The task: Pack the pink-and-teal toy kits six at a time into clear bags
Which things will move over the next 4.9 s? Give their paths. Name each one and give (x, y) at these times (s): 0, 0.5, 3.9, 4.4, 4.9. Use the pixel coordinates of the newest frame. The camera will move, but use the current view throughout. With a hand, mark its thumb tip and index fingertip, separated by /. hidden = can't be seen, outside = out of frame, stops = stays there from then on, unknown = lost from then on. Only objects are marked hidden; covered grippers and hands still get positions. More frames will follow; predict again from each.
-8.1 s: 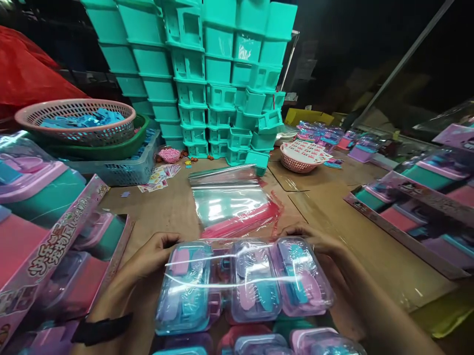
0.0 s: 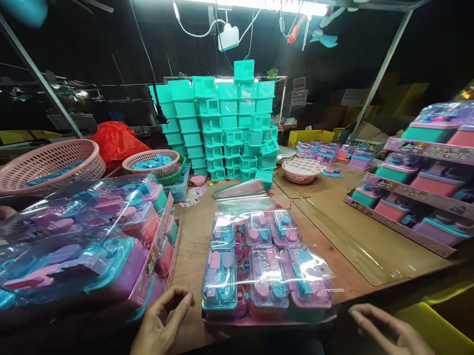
tray of six pink-and-teal toy kits: (263, 266) (263, 265) (282, 268) (275, 274) (276, 275)
clear plastic bag: (263, 254) (261, 254) (272, 252) stops
left hand: (196, 292)/(191, 301) (218, 226)/(217, 225) (223, 223)/(225, 228) (226, 224)/(226, 228) (226, 225)/(225, 229)

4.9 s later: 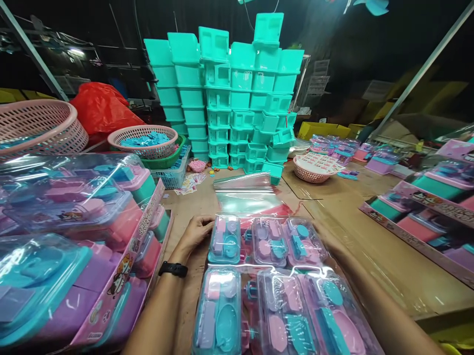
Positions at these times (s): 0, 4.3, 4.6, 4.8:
tray of six pink-and-teal toy kits: (274, 284) (275, 300) stops
clear plastic bag: (274, 268) (275, 297) (277, 286) (271, 273)
left hand: (224, 225)/(222, 228) outside outside outside

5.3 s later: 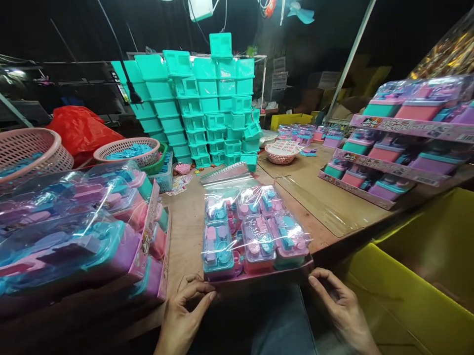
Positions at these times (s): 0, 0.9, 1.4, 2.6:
clear plastic bag: (253, 227) (255, 225) (255, 224) (253, 213)
left hand: (216, 289)/(214, 295) (209, 287)/(215, 294) (201, 287)/(205, 295) (254, 284)/(266, 285)
right hand: (309, 278)/(310, 281) (305, 272)/(304, 271) (306, 267)/(310, 268) (308, 222)/(305, 217)

